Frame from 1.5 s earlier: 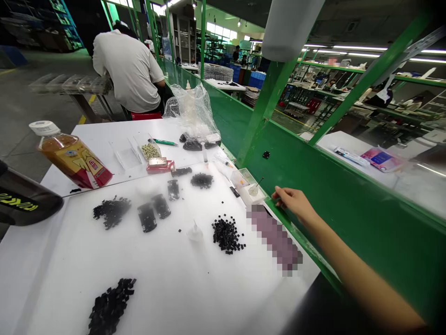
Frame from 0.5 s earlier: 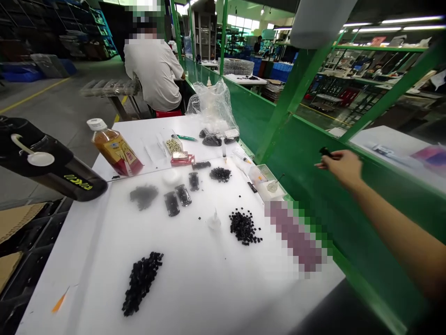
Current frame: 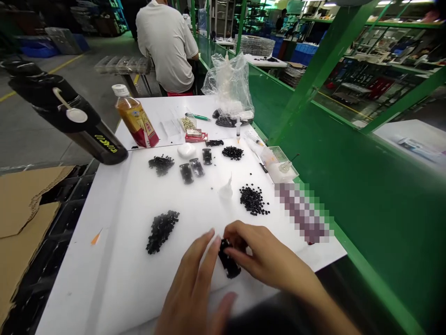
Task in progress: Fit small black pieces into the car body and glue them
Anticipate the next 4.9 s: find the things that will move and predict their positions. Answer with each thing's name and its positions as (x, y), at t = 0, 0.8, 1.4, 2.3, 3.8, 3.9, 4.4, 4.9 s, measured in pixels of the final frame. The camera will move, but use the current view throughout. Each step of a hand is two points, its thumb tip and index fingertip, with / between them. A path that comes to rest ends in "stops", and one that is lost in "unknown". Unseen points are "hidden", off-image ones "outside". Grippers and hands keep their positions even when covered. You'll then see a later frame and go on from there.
black toy car body: (229, 259) (215, 239) (208, 236) (207, 241) (199, 246) (198, 247) (192, 248) (186, 253)
small black piece: hidden (252, 215) (248, 232) (248, 232) (232, 255) (233, 254) hidden hidden
left hand: (224, 283)/(220, 240) (224, 258)/(216, 226) (219, 262)/(218, 235) (220, 259)/(222, 240) (212, 259)/(225, 241) (212, 259)/(225, 242) (213, 259)/(224, 242) (214, 265)/(227, 252)
right hand: (229, 251)/(225, 243) (258, 217)/(256, 218) (254, 238)/(253, 235) (259, 233)/(255, 231) (242, 257)/(236, 256) (243, 257)/(236, 256) (246, 261)/(232, 256) (249, 264)/(230, 258)

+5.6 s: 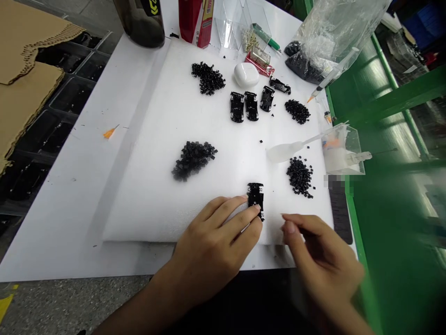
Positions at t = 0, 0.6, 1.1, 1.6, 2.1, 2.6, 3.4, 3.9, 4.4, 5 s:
black toy car body: (256, 201) (256, 211) (254, 211) (256, 201) (258, 201) (258, 201) (257, 198) (256, 201) (254, 197) (256, 200)
small black piece: hidden (213, 158) (232, 165) (276, 206) (277, 206) (277, 206) (277, 209) hidden hidden hidden
left hand: (246, 227)/(261, 221) (246, 231)/(258, 223) (246, 229)/(258, 222) (242, 225)/(257, 222) (244, 223)/(260, 222) (244, 225)/(260, 223) (242, 223)/(266, 214) (235, 218)/(261, 189) (235, 219)/(261, 190) (239, 219)/(263, 197)
right hand: (286, 226)/(283, 216) (219, 161)/(215, 162) (241, 170)/(239, 173) (289, 219)/(281, 212) (286, 213)/(279, 205) (280, 211)/(280, 207) (287, 212)/(280, 209) (266, 229)/(255, 225) (268, 231)/(250, 219) (267, 237)/(254, 223)

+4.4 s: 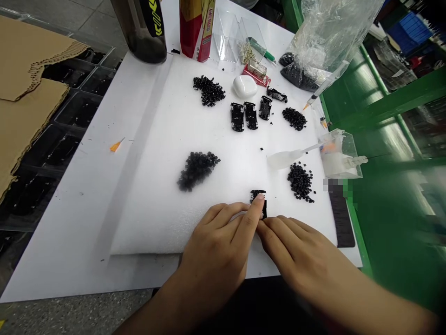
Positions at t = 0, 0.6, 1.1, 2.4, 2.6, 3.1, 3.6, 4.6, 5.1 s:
black toy car body: (259, 205) (261, 208) (263, 211) (266, 209) (264, 210) (268, 210) stops
white glue bottle with needle tip: (281, 160) (281, 160) (281, 160) (333, 215) (332, 215) (329, 216) (327, 215) (333, 223) (331, 226)
left hand: (240, 228)/(265, 199) (245, 227)/(268, 205) (253, 217)/(283, 206) (261, 218)/(267, 212) (261, 216)/(265, 216) (265, 216)/(268, 217) (266, 214)/(269, 215) (271, 235)/(282, 218) (258, 233)/(271, 233)
right hand: (273, 238)/(254, 227) (273, 244)/(259, 230) (283, 163)/(304, 134) (335, 195)/(338, 221) (334, 195)/(337, 220) (332, 195)/(334, 229) (330, 197)/(332, 231) (342, 199)/(346, 235) (335, 202)/(340, 237)

